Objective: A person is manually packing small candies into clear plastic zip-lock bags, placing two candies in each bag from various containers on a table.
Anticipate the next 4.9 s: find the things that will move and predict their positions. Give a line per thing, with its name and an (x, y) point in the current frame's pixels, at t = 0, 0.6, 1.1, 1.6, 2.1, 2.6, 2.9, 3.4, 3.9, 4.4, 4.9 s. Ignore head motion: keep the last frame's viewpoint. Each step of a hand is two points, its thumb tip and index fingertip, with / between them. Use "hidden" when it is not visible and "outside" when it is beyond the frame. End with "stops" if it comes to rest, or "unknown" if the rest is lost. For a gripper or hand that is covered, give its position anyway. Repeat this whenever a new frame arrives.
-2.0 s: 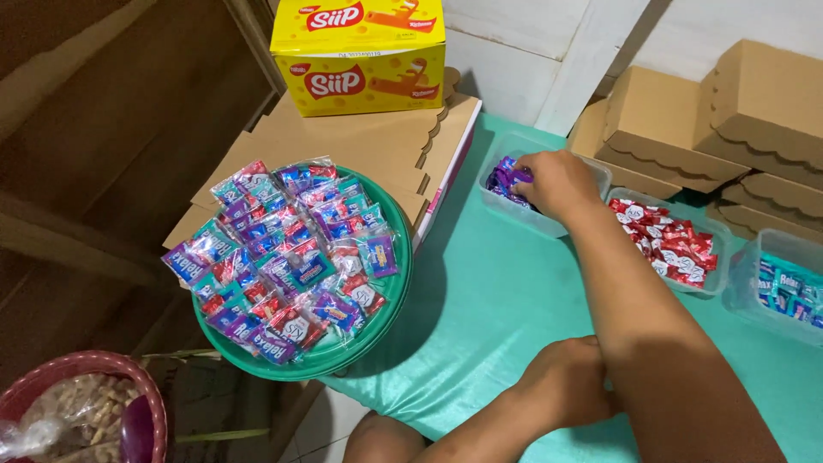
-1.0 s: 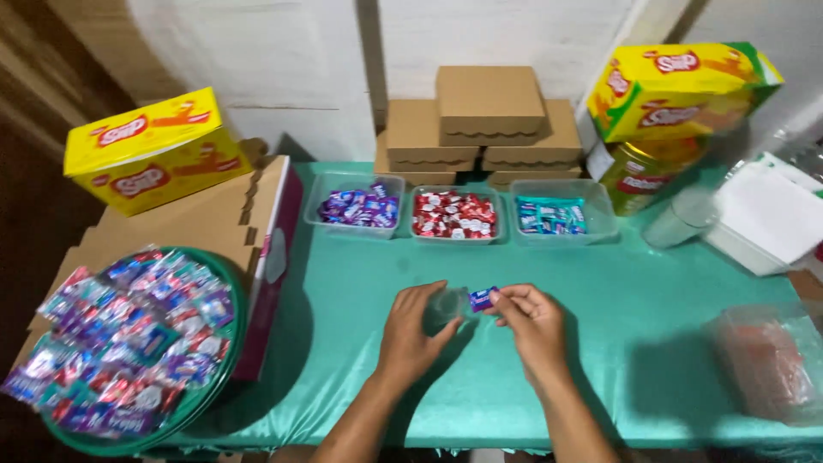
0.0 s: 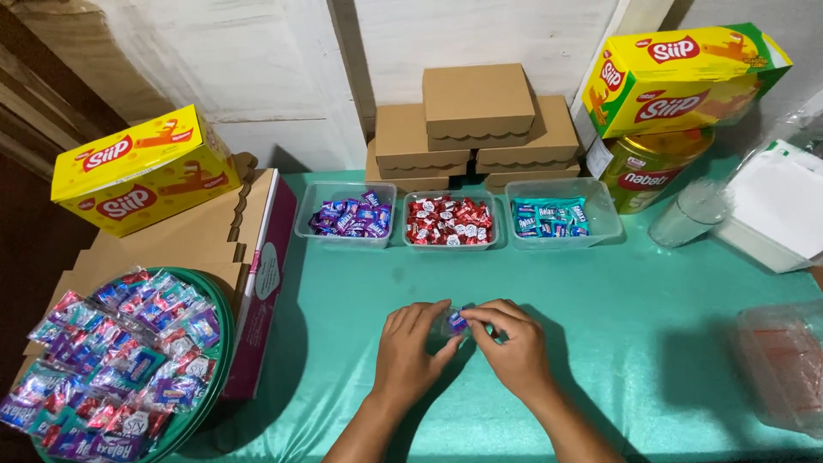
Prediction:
purple wrapped candy: (457, 320) hidden hidden (440, 333) (435, 338) hidden hidden hidden hidden hidden hidden
left hand: (458, 340)/(447, 303) (456, 345)/(450, 307) (461, 344)/(447, 300) (433, 317)/(434, 296) (429, 314)/(432, 292) (464, 348)/(452, 304) (464, 344)/(446, 298) (461, 344)/(448, 306) (463, 353)/(447, 314) (467, 358)/(452, 317) (468, 351)/(454, 310)
right hand: (471, 328)/(463, 313) (450, 346)/(447, 337) (461, 337)/(458, 326) (461, 337)/(457, 328) (473, 326)/(459, 322) (457, 338)/(453, 326) (465, 327)/(458, 320) (532, 268)/(533, 252) (563, 228)/(578, 213) (582, 204)/(582, 207) (560, 200)/(562, 196)

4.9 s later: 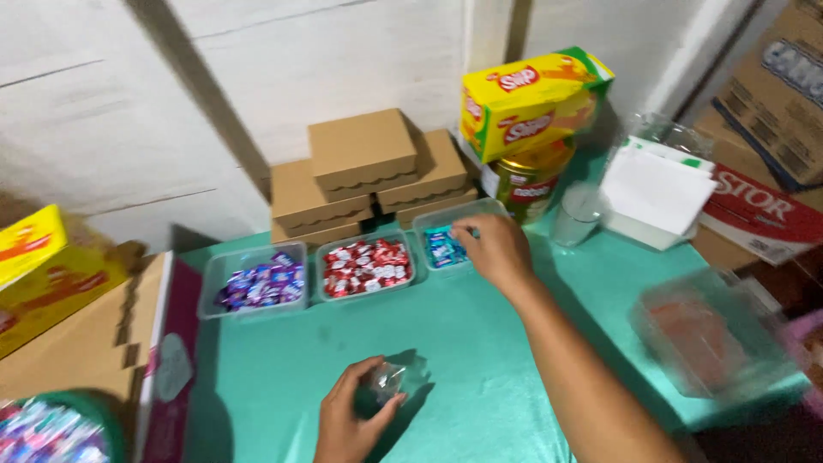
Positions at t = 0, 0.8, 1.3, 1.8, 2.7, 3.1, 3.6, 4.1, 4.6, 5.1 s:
small clear zip-lock bag: (388, 381) (376, 370) (373, 378) (376, 376) (372, 386) (363, 390) (363, 376) (378, 391) (381, 378) (387, 372)
purple wrapped candy: hidden hidden hidden hidden hidden hidden hidden (382, 408) (391, 398) (397, 381)
teal and blue wrapped candy: hidden (415, 348) (387, 367) (381, 372) hidden hidden (357, 377) (367, 386) (378, 394) (373, 383)
left hand: (402, 402)/(382, 363) (389, 390)/(360, 356) (391, 392)/(365, 359) (391, 394)/(364, 355) (392, 396)/(370, 362) (382, 403)/(367, 364) (376, 382)/(353, 354) (369, 374)/(372, 376) (372, 377)/(367, 353) (382, 397)/(374, 348)
right hand: (457, 237)/(459, 232) (427, 355)/(423, 340) (405, 378)/(390, 367) (400, 387)/(383, 373) (394, 412)/(374, 383) (392, 418)/(362, 396) (386, 404)/(380, 389) (389, 390)/(384, 385) (396, 385)/(390, 375) (399, 390)/(391, 369)

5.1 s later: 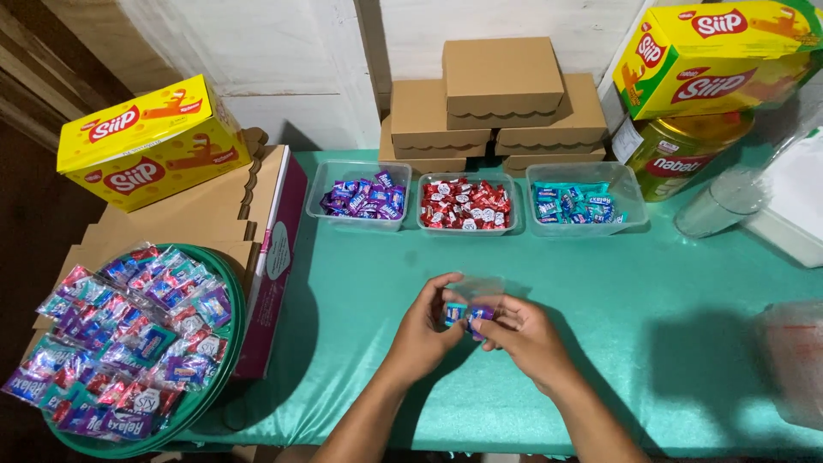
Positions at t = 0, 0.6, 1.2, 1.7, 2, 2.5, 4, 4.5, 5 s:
small clear zip-lock bag: (471, 306) (469, 303) (469, 308) (452, 302) (458, 296) (453, 295) (462, 303) (460, 308) (459, 310)
teal and blue wrapped candy: (454, 313) (457, 308) (459, 319) (449, 308) (443, 301) (438, 300) hidden hidden hidden
red and white wrapped candy: hidden hidden hidden hidden hidden hidden (489, 300) (464, 308) (453, 315)
left hand: (463, 329)/(463, 280) (469, 322)/(451, 276) (481, 336)/(453, 284) (461, 313)/(447, 284) (462, 312)/(449, 281) (460, 312)/(446, 279) (474, 324)/(456, 283) stops
right hand: (479, 326)/(473, 305) (479, 323)/(476, 315) (474, 342)/(467, 313) (489, 276)/(485, 252) (485, 206)/(478, 197) (478, 198)/(470, 190) (504, 303)/(502, 294) (480, 309)/(463, 304) (486, 327)/(451, 311)

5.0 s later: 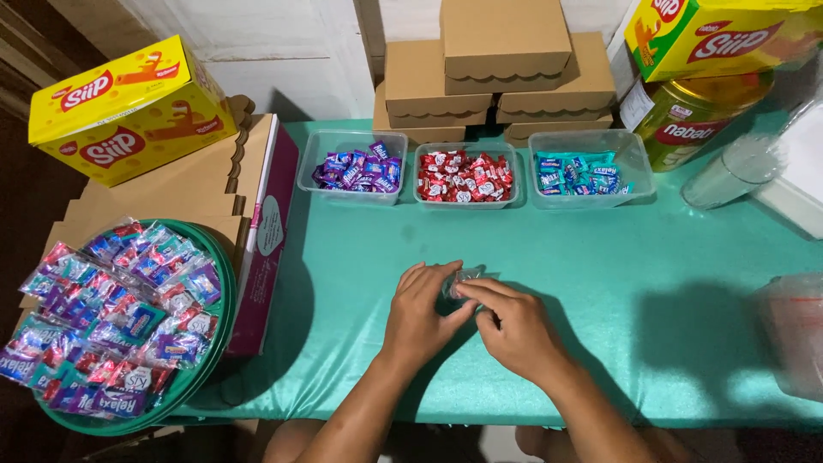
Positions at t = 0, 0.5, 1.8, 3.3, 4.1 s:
red and white wrapped candy: (457, 291) (462, 281) (467, 283) (478, 291) (470, 290)
left hand: (473, 302)/(461, 263) (476, 299)/(459, 263) (467, 284)/(467, 274) stops
right hand: (491, 303)/(454, 286) (504, 292)/(476, 280) (479, 282)/(471, 268) stops

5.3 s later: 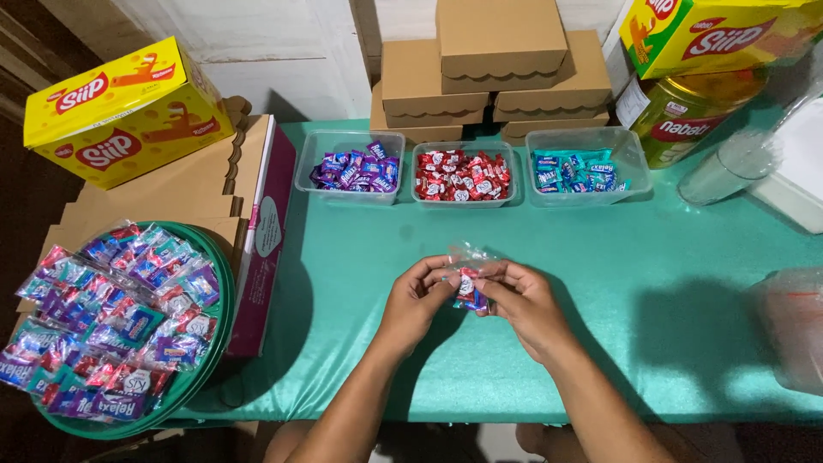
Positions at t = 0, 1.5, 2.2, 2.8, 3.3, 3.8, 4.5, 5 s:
small clear zip-lock bag: (469, 280) (448, 287) (454, 286) (457, 287) (461, 289) (459, 286) (457, 274) (453, 273)
purple wrapped candy: (478, 302) (465, 302) (467, 304) (471, 303) (473, 302) (471, 305) (470, 283) (475, 290)
teal and blue wrapped candy: (460, 304) hidden (439, 286) (443, 288) (441, 291) (439, 294) hidden hidden
red and white wrapped candy: (465, 286) (451, 297) (456, 283) (457, 282) (459, 297) (457, 295) (455, 294) hidden
left hand: (458, 283)/(456, 259) (451, 279)/(447, 256) (465, 293)/(454, 268) (470, 289)/(459, 264) (457, 294)/(461, 281) (462, 293)/(461, 285) (445, 275)/(413, 245) (466, 293)/(477, 282)
right hand: (475, 281)/(473, 272) (468, 293)/(464, 283) (467, 292)/(458, 279) (474, 281)/(467, 282) (472, 281)/(466, 277) (469, 282)/(470, 269) (458, 295)/(455, 290) (456, 299)/(451, 292)

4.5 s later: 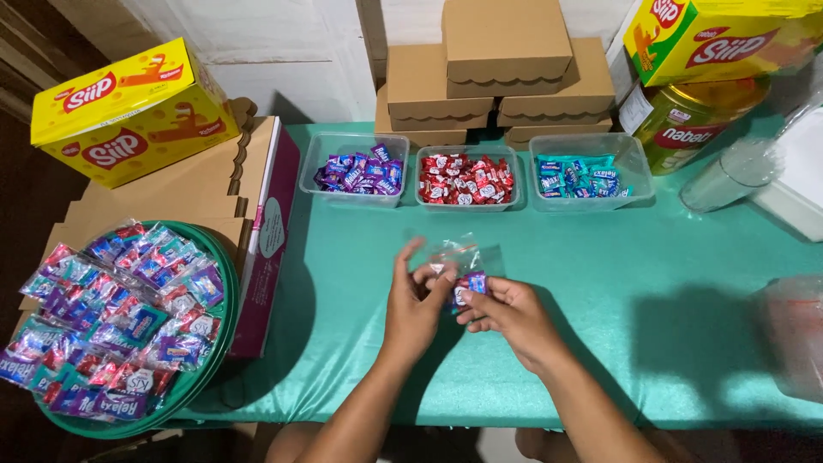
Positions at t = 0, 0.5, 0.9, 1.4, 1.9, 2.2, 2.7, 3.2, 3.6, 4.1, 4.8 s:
small clear zip-lock bag: (463, 275) (459, 274) (461, 279) (466, 284) (470, 290) (479, 303) (484, 313) (475, 309) (473, 305) (475, 307) (482, 295)
purple wrapped candy: (476, 284) (481, 291) (477, 291) (478, 294) (479, 298) (488, 311) (492, 321) (484, 318) (482, 316) (482, 318) (496, 308)
red and white wrapped candy: (460, 295) hidden hidden hidden hidden (471, 323) (474, 330) (465, 324) hidden hidden (478, 306)
left hand: (451, 276)/(420, 245) (472, 294)/(483, 283) (466, 292)/(474, 272) (469, 298)/(473, 269) (467, 299)/(475, 270) (469, 306)/(478, 265) (482, 315)/(489, 270) (469, 292)/(460, 258) (465, 293)/(461, 260) (465, 295)/(458, 255) (458, 281)/(444, 248)
right hand: (464, 296)/(461, 291) (462, 300)/(457, 293) (461, 307)/(460, 310) (464, 311)/(461, 312) (468, 314)/(465, 315) (489, 289)/(490, 277) (494, 280)/(488, 276) (484, 289)/(477, 285) (482, 292)/(473, 285) (481, 292)/(469, 286) (502, 273)/(498, 271)

